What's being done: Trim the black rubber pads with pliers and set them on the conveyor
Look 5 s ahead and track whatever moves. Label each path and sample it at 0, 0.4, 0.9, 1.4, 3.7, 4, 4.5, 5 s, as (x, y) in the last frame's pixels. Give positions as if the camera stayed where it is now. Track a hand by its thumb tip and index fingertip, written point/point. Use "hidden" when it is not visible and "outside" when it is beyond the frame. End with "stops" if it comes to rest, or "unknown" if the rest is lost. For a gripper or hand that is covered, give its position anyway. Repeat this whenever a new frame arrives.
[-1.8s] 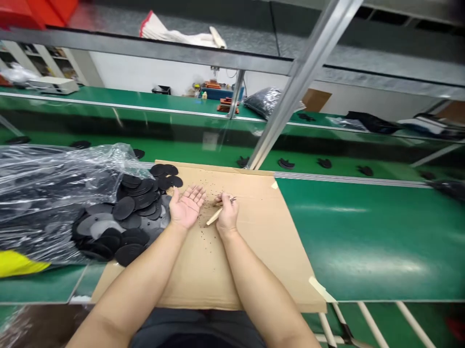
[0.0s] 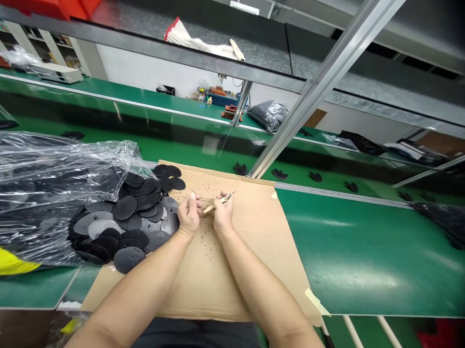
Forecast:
cream-handled pliers: (218, 202) (234, 162) (232, 164) (238, 162) (239, 212) (235, 212) (235, 206) (230, 210)
bunch of black rubber pads: (240, 169) (235, 169) (229, 169) (223, 169) (206, 195) (205, 198) (211, 202) (211, 206)
right hand: (214, 198)/(222, 192) (233, 170)/(237, 166) (231, 168)/(236, 166) (230, 167)/(230, 164) (231, 200)/(232, 204) (228, 200)/(224, 204) (226, 204)/(225, 204) (221, 207)/(218, 203)

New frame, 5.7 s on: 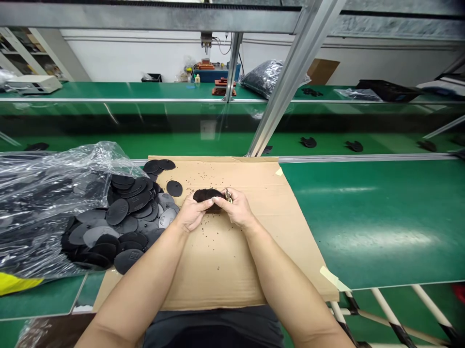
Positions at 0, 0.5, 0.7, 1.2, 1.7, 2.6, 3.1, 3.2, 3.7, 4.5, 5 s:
cream-handled pliers: (228, 196) (225, 199) (224, 201) (234, 194) (234, 188) (247, 188) (243, 182) (244, 181) (221, 195) (207, 199) (207, 198)
bunch of black rubber pads: (209, 198) (210, 192) (210, 193) (209, 189) (188, 162) (157, 148) stops
bunch of black rubber pads: (267, 149) (267, 149) (267, 149) hidden hidden (267, 147) (255, 142) (250, 140) (185, 199) (178, 198) (178, 197)
left hand: (216, 201)/(214, 194) (209, 191)/(209, 185) (209, 193)/(210, 187) (207, 190)/(201, 180) (190, 163)/(189, 154) (258, 147)/(250, 144) unknown
right hand: (214, 198)/(219, 199) (216, 198)/(212, 193) (216, 199)/(211, 196) (224, 189)/(224, 189) (223, 186)/(230, 181) (239, 183)/(243, 182) (236, 179)/(242, 175) (236, 178)/(241, 173) (216, 196)/(218, 181) (209, 203)/(206, 191) (216, 202)/(208, 193)

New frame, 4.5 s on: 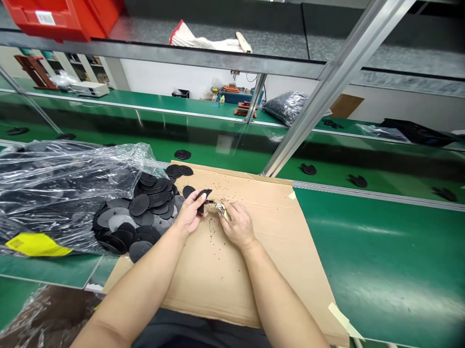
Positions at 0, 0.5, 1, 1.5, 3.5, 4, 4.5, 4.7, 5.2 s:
cream-handled pliers: (220, 209) (219, 207) (227, 207) (219, 212) (215, 207) (143, 225) (231, 198) (239, 203) (234, 206)
bunch of black rubber pads: (201, 200) (200, 199) (203, 193) (201, 201) (207, 195) (209, 195) (208, 198) (207, 199) (214, 204)
right hand: (222, 212)/(220, 201) (227, 213)/(220, 203) (227, 212)/(223, 201) (220, 216)/(216, 205) (202, 215)/(203, 210) (151, 228)/(150, 228) (211, 197)/(214, 192) (227, 201)/(230, 198) (222, 205)/(225, 205)

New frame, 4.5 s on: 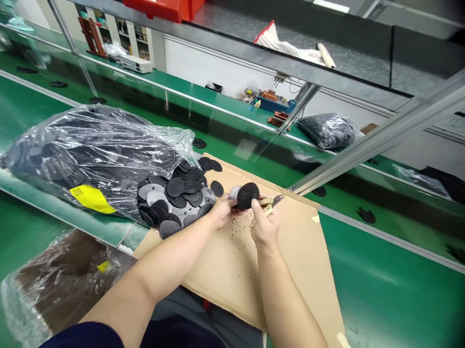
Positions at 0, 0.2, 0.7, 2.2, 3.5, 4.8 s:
cream-handled pliers: (271, 206) (272, 213) (264, 214) (261, 215) (274, 215) (274, 214)
bunch of black rubber pads: (238, 199) (237, 200) (236, 205) (232, 203) (229, 183) (218, 152)
bunch of black rubber pads: (320, 191) (320, 191) (320, 191) (320, 191) (320, 191) (318, 176)
right hand: (251, 200)/(253, 195) (260, 207)/(261, 205) (252, 209)/(253, 210) (252, 212)/(249, 207) (269, 210)/(267, 206) (271, 209)/(276, 208)

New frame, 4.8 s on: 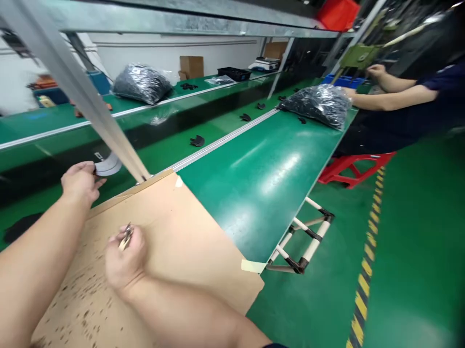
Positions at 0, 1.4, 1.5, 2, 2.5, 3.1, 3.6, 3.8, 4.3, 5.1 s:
cream-handled pliers: (126, 238) (66, 311) (64, 312) (70, 308) (72, 300) (80, 294) (57, 328) (56, 334) (63, 336) (72, 335)
bunch of black rubber pads: (107, 165) outside outside outside outside outside outside outside outside outside
left hand: (96, 165)/(96, 163) outside outside outside/(1, 325) outside outside outside outside/(7, 330) outside/(12, 328) (27, 325)/(31, 324)
right hand: (115, 239)/(120, 231) (65, 318)/(44, 306) (67, 318)/(43, 309) (83, 308)/(51, 310) (83, 304)/(53, 303) (69, 315)/(57, 296) (60, 338)/(32, 328) (57, 345)/(35, 337) (69, 341)/(39, 347) (91, 329)/(70, 347)

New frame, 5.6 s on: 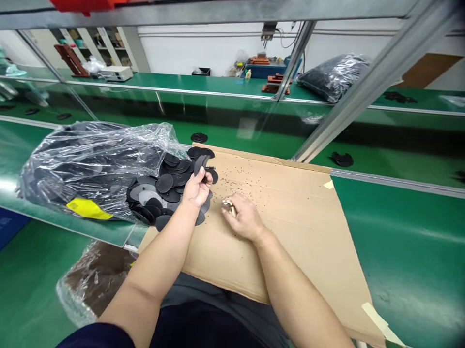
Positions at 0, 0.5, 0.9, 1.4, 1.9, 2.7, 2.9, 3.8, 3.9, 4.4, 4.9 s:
cream-handled pliers: (229, 206) (202, 219) (195, 224) (197, 228) (209, 219) (255, 196) (253, 197) (253, 200) (252, 201) (247, 200) (244, 200)
bunch of black rubber pads: (201, 166) (194, 168) (187, 164) (181, 164) (198, 170) (234, 189) stops
left hand: (203, 168)/(202, 165) (201, 166)/(202, 165) (188, 162)/(192, 160) (184, 162)/(187, 160) (201, 167)/(204, 166) (238, 193)/(237, 183) (238, 192)/(236, 182) (238, 193)/(236, 186) (238, 193)/(236, 185) (234, 185)/(234, 186) (234, 187)/(234, 185)
right hand: (223, 209)/(224, 208) (200, 221)/(198, 212) (195, 227)/(191, 218) (196, 231)/(191, 225) (207, 221)/(203, 215) (242, 191)/(243, 184) (240, 192)/(241, 186) (238, 194)/(240, 194) (239, 193)/(241, 195) (239, 196)/(235, 192) (240, 196)/(234, 194)

